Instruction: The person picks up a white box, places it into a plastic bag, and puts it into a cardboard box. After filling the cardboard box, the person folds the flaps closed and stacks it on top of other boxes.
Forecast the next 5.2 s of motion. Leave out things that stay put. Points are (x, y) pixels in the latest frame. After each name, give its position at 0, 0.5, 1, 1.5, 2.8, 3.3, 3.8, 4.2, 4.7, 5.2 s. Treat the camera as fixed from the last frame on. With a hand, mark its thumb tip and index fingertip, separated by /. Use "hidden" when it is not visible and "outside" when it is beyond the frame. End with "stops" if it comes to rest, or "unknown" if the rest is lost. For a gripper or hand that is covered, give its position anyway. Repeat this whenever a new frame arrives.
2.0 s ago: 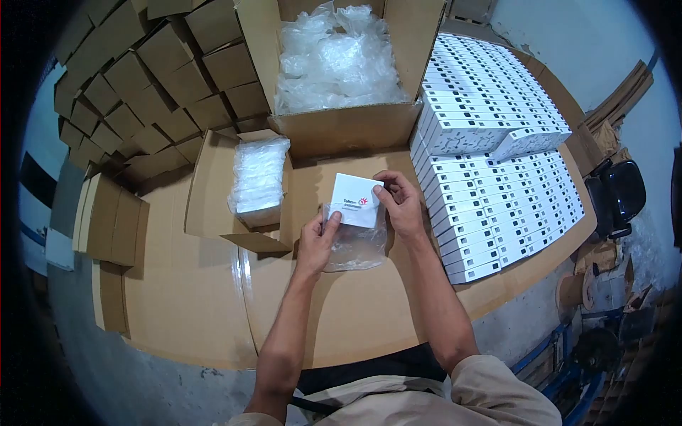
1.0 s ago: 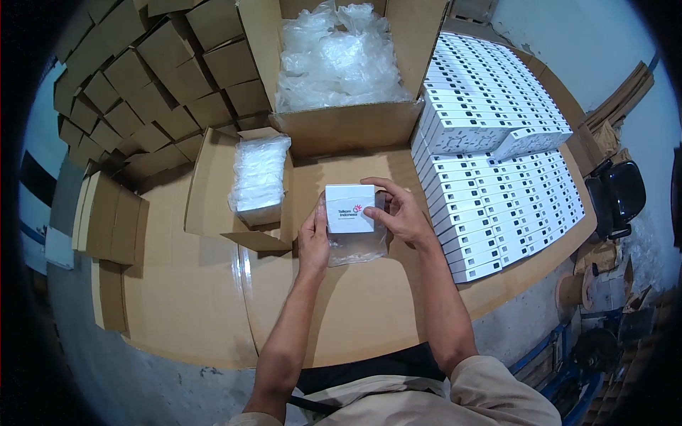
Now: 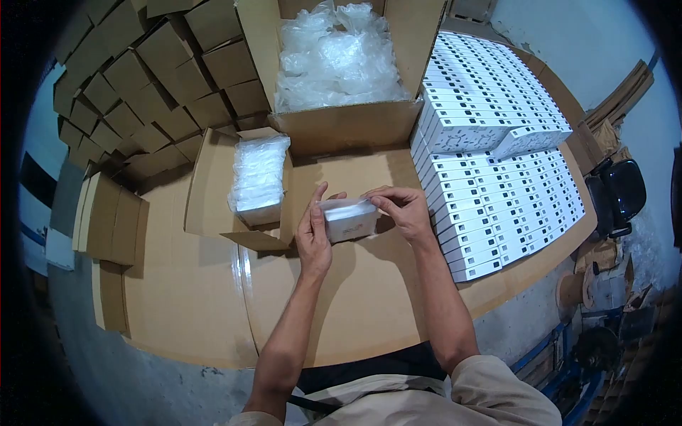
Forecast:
white box with logo: (350, 220) (351, 215) (350, 208) (351, 213) (351, 211) (353, 210) (358, 211) (356, 212) (356, 209) (323, 194)
clear plastic bag: (350, 219) (349, 212) (348, 205) (349, 210) (347, 209) (350, 208) (356, 210) (354, 211) (354, 209) (319, 192)
left hand: (314, 206)/(324, 185) (304, 200)/(324, 186) (342, 207)/(335, 189) (334, 205)/(334, 199) (330, 200)/(320, 197) (325, 209)/(310, 199) (347, 215)/(348, 203) (344, 214)/(340, 199) (345, 233)/(313, 198) (348, 304)/(339, 273)
right hand: (372, 199)/(366, 197) (373, 193)/(367, 168) (360, 211)/(358, 187) (369, 203)/(366, 198) (367, 217)/(360, 197) (367, 214)/(368, 198) (368, 216)/(368, 198) (370, 215)/(368, 192) (372, 209)/(370, 187) (350, 207)/(351, 191)

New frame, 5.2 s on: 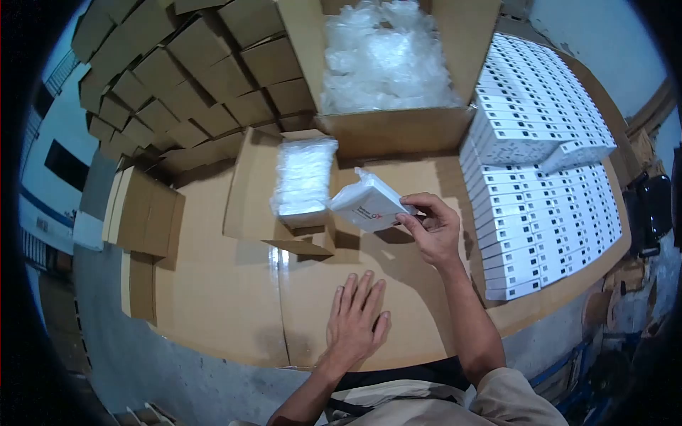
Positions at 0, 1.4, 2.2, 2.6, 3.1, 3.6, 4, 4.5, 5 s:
white box with logo: (372, 203) (297, 216) (300, 224) stops
clear plastic bag: (368, 201) (294, 215) (298, 221) stops
white box with logo: (561, 157) (561, 157) (561, 157) (561, 157) (561, 157) (563, 164) (567, 170) (547, 179) (440, 184)
left hand: (386, 315)/(380, 283) (388, 316)/(378, 283) (391, 303)/(380, 272) (401, 244)/(391, 214) (396, 216)/(388, 189) (396, 217)/(389, 189) (397, 216)/(389, 188) (397, 219)/(389, 190) (387, 196)/(383, 184)
right hand: (398, 218)/(401, 202) (320, 224)/(319, 217) (345, 242)/(328, 213) (460, 232)/(456, 193) (571, 178)/(578, 149) (575, 173)/(576, 151) (578, 181)/(581, 164) (553, 192)/(562, 174) (448, 197)/(457, 178)

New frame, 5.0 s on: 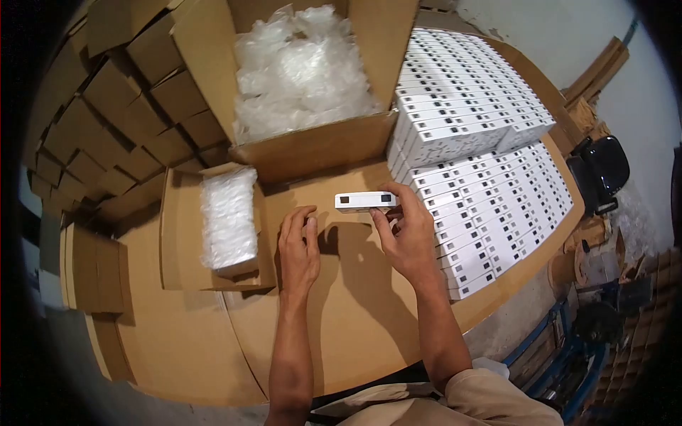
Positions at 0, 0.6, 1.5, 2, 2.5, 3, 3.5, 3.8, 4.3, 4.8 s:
white box with logo: (365, 201) (331, 213) stops
clear plastic bag: hidden hidden hidden hidden hidden hidden hidden hidden (321, 9) (350, 28)
left hand: (314, 220)/(310, 207) (302, 213)/(305, 207) (314, 229)/(307, 213) (308, 236)/(296, 204) (307, 187)/(301, 170) (321, 96)/(305, 88) (293, 52)/(285, 53) (299, 26)/(289, 34) outside (364, 21)/(335, 41)
right hand: (377, 213)/(383, 192) (353, 223)/(351, 204) (353, 222)/(354, 192) (366, 226)/(358, 193) (369, 213)/(367, 186) stops

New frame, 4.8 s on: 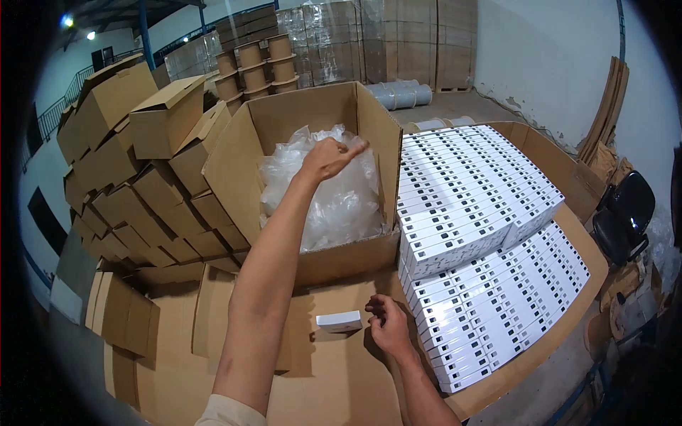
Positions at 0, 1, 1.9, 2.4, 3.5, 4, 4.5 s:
clear plastic bag: (355, 152) (322, 82) (353, 348) (355, 356) (346, 343) (355, 345) (340, 335)
left hand: (365, 147)/(345, 164) (310, 78)/(309, 87) (340, 344)/(342, 342) (349, 352)/(346, 349) (337, 351)/(333, 348) (339, 352)/(335, 347) (324, 344)/(325, 343)
right hand: (378, 315)/(374, 299) (378, 317)/(374, 302) (384, 326)/(374, 326) (363, 340)/(364, 341) (364, 332)/(368, 329) (390, 321)/(394, 322) (360, 332)/(361, 340)

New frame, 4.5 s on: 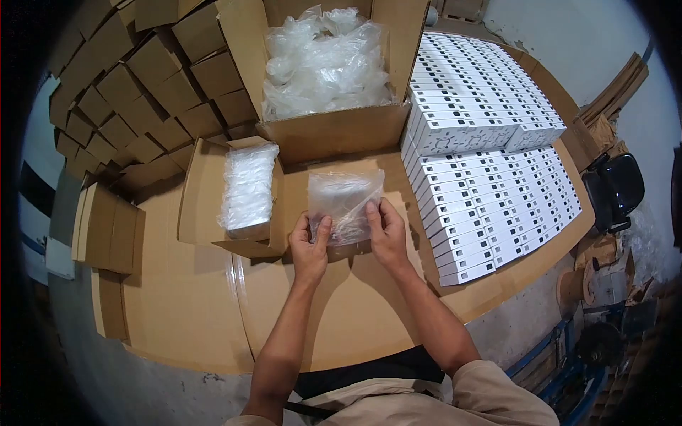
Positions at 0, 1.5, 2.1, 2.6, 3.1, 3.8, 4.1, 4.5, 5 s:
clear plastic bag: (344, 207) (344, 232) (345, 237) (346, 242) (348, 250) (352, 245) (350, 242) (348, 238) (337, 226)
left hand: (327, 217)/(327, 218) (321, 217)/(326, 226) (343, 228)/(338, 226) (346, 234)/(345, 225) (346, 239)/(347, 219) (357, 254)/(349, 237) (355, 252)/(348, 233) (356, 249)/(346, 232) (345, 238)/(336, 223)
right hand: (367, 204)/(366, 215) (371, 206)/(369, 220) (371, 204)/(371, 209) (353, 226)/(355, 216) (352, 237)/(354, 229) (348, 235)/(353, 228) (347, 239)/(350, 228) (357, 201)/(355, 196) (361, 202)/(355, 180)

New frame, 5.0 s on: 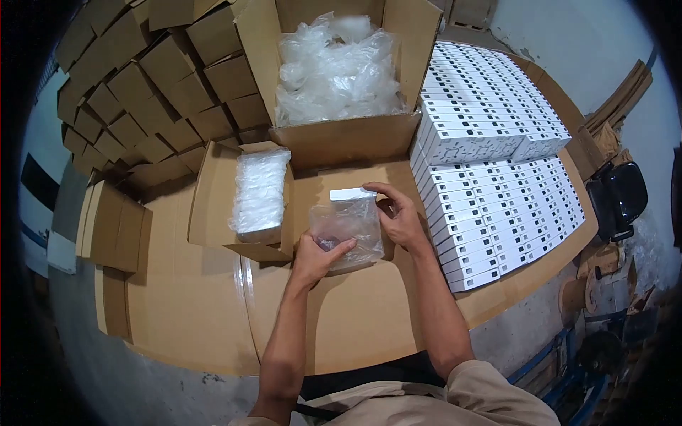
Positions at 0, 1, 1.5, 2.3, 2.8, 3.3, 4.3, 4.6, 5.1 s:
white box with logo: (353, 199) (369, 178) (363, 198) (356, 211) (347, 206) (348, 223) (355, 224) stops
left hand: (354, 244)/(345, 229) (357, 248)/(346, 234) (356, 248)/(342, 232) (340, 226)/(341, 224) (325, 218)/(335, 217) (315, 214)/(333, 208) (313, 211)/(333, 198) (330, 215)/(336, 203) (338, 221)/(340, 218)
right hand: (371, 208)/(365, 187) (391, 190)/(400, 180) (386, 194)/(393, 183) (374, 199)/(377, 189) (360, 229)/(367, 183) (362, 220)/(364, 197) (364, 219)/(363, 200) (363, 224)/(363, 211) (364, 224)/(361, 217)

